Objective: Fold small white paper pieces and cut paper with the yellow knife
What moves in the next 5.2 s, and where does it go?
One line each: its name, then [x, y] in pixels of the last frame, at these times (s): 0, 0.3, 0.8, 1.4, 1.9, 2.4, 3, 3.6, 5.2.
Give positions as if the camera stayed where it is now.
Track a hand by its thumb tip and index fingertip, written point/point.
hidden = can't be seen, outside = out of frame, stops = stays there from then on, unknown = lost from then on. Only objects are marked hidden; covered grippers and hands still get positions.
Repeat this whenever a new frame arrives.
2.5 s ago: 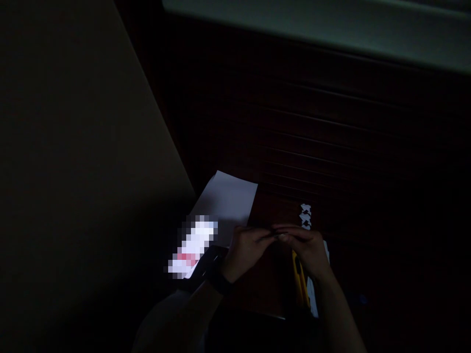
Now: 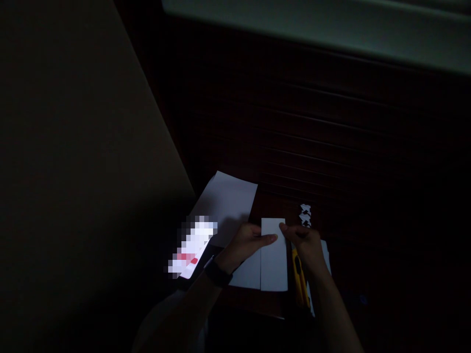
small white paper piece: [266, 260] [265, 263] [268, 260] [264, 241] [262, 240] [260, 239] [259, 249] [275, 235] [269, 257]
left hand: [277, 237]/[275, 244] [274, 235]/[275, 241] [275, 235]/[272, 244] [265, 234]/[270, 233] [263, 231]/[266, 231] [260, 231]/[263, 229] [264, 226]/[267, 226] [272, 235]/[279, 235] [273, 229]/[273, 238]
right hand: [285, 228]/[283, 237] [282, 231]/[281, 242] [284, 230]/[285, 241] [279, 231]/[277, 231] [277, 232]/[275, 232] [276, 234]/[274, 234] [274, 236]/[274, 248] [284, 239]/[283, 235] [284, 227]/[284, 238]

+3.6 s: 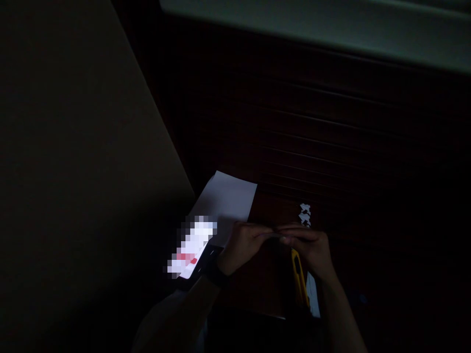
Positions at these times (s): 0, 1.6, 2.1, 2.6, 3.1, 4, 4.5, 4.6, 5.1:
small white paper piece: [274, 234] [269, 256] [262, 240] [260, 238] [260, 250] [262, 243] [263, 240] stops
left hand: [272, 235]/[279, 235] [272, 228]/[272, 238] [263, 233]/[265, 231] [262, 230]/[264, 229] [266, 230]/[263, 241] [271, 227]/[269, 236] [271, 224]/[269, 233] [270, 223]/[268, 233] [268, 220]/[267, 229]
right hand: [283, 239]/[282, 235] [284, 227]/[283, 237] [280, 234]/[280, 234] [277, 234]/[274, 232] [277, 235]/[273, 244] [275, 235]/[282, 248] [275, 235]/[284, 248] [275, 234]/[284, 248] [277, 230]/[280, 245]

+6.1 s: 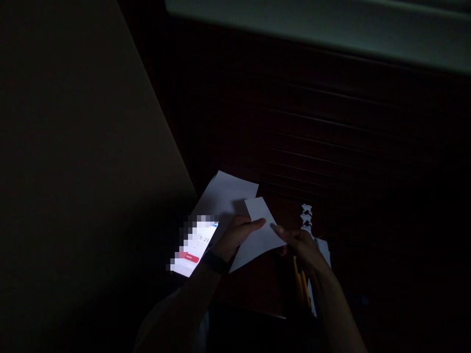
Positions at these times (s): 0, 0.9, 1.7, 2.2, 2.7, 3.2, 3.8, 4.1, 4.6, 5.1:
small white paper piece: [258, 235] [261, 244] [258, 241] [252, 232] [277, 224] [279, 251] [277, 250] [282, 246] [292, 238] [285, 241]
left hand: [265, 220]/[265, 229] [270, 225]/[272, 227] [268, 221]/[267, 226] [255, 211]/[255, 215] [256, 211]/[256, 203] [276, 232]/[287, 224] [274, 236]/[279, 241] [275, 232]/[281, 238] [262, 228]/[268, 232] [270, 226]/[273, 224]
right hand: [281, 228]/[286, 251] [280, 230]/[283, 240] [278, 228]/[274, 232] [282, 231]/[279, 238] [291, 224]/[292, 227] [285, 232]/[286, 237] [286, 237]/[284, 245] [290, 227]/[289, 235] [310, 223]/[308, 226] [296, 226]/[294, 227]

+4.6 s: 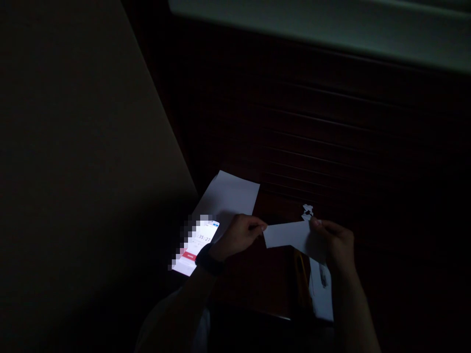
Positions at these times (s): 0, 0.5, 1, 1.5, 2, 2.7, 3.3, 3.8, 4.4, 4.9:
small white paper piece: [296, 237] [288, 240] [279, 267] [276, 238] [275, 233] [280, 241] [297, 236] [287, 208] [255, 255] [264, 257]
left hand: [265, 227]/[271, 231] [273, 226]/[276, 224] [276, 247]/[277, 251] [264, 226]/[265, 227] [268, 227]/[276, 223] [273, 230]/[277, 232] [267, 227]/[272, 230] [266, 213]/[272, 216] [270, 237]/[269, 235] [272, 237]/[274, 241]
right hand: [313, 222]/[311, 225] [299, 225]/[297, 227] [286, 248]/[283, 255] [301, 237]/[295, 226] [286, 237]/[284, 240] [288, 230]/[285, 234] [312, 224]/[309, 227] [295, 230]/[290, 215] [280, 234]/[272, 229] [282, 243]/[273, 244]

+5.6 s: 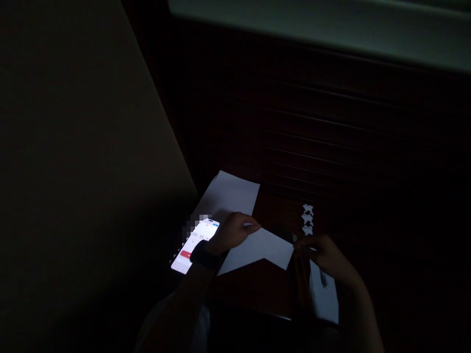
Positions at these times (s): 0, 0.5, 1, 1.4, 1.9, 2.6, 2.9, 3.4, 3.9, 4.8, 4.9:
small white paper piece: [256, 247] [264, 249] [268, 261] [280, 250] [271, 248] [251, 232] [262, 262] [275, 277] [266, 268] [253, 255] [253, 255]
yellow utility knife: [301, 275] [301, 275] [301, 275] [301, 275] [301, 275] [302, 291] [301, 301] [314, 300] [319, 318] [275, 313] [273, 312]
left hand: [260, 226]/[261, 228] [269, 233]/[271, 235] [269, 244]/[273, 249] [256, 231]/[259, 233] [270, 232]/[270, 232] [243, 238]/[245, 230] [244, 260]/[247, 255] [255, 292]/[261, 264] unknown
right hand: [302, 246]/[297, 253] [284, 238]/[283, 243] [285, 242]/[282, 245] [299, 238]/[296, 239] [297, 237]/[295, 239] [299, 283]/[304, 275] [306, 292]/[306, 281] [312, 288]/[313, 278] [307, 293]/[309, 271] [274, 306]/[281, 279] [273, 306]/[280, 279]

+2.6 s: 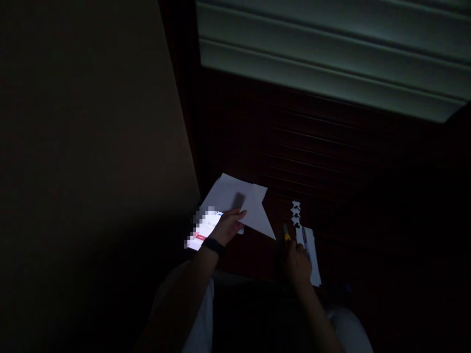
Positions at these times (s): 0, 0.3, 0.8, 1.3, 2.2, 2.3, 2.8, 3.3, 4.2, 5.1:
small white paper piece: [252, 209] [260, 229] [270, 235] [263, 233] [253, 228] [253, 228] [256, 226] [250, 221] [259, 235] [256, 238]
yellow utility knife: [288, 241] [287, 247] [294, 241] [296, 246] [270, 246] [269, 246] [266, 261] [262, 259] [275, 264] [270, 264]
left hand: [246, 212]/[248, 209] [248, 227]/[249, 226] [256, 243]/[259, 229] unknown
right hand: [287, 249]/[291, 245] [292, 255]/[292, 249] [296, 249]/[297, 244] [292, 250]/[294, 239] [269, 262]/[274, 243] [268, 262]/[273, 244] [266, 266]/[266, 250] [265, 274]/[264, 255] [282, 275]/[279, 257] [279, 275]/[274, 259]

